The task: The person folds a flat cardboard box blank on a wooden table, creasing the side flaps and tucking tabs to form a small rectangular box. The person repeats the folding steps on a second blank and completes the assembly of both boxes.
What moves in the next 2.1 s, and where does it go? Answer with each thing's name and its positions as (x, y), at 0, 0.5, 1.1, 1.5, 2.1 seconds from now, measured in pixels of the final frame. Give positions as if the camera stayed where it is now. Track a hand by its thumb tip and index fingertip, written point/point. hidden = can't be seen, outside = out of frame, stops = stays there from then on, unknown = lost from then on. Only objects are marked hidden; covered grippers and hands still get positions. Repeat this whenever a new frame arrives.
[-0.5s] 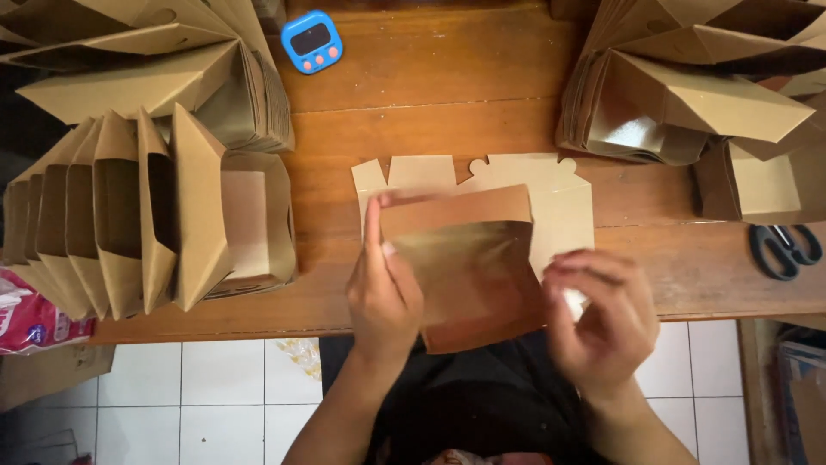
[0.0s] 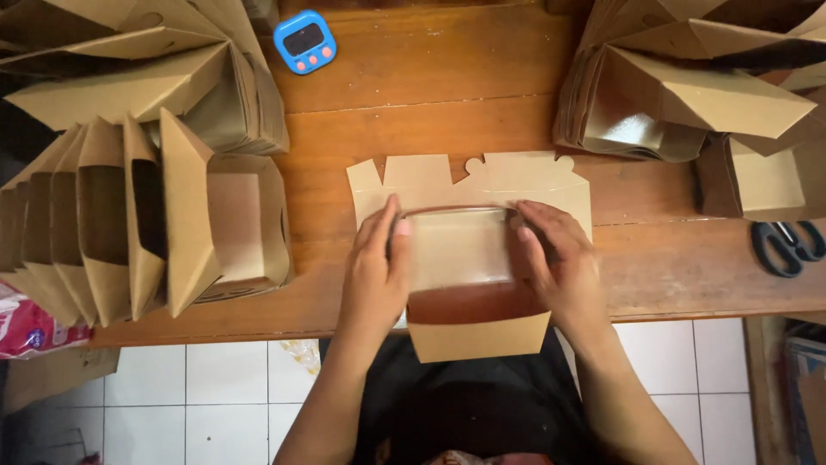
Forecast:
left hand: (405, 230)/(395, 197) (424, 256)/(425, 213) (418, 244)/(421, 213) (418, 244)/(427, 202) (422, 244)/(423, 203)
right hand: (525, 228)/(520, 204) (501, 237)/(494, 208) (497, 237)/(489, 210) (490, 234)/(485, 206) (493, 234)/(500, 184)

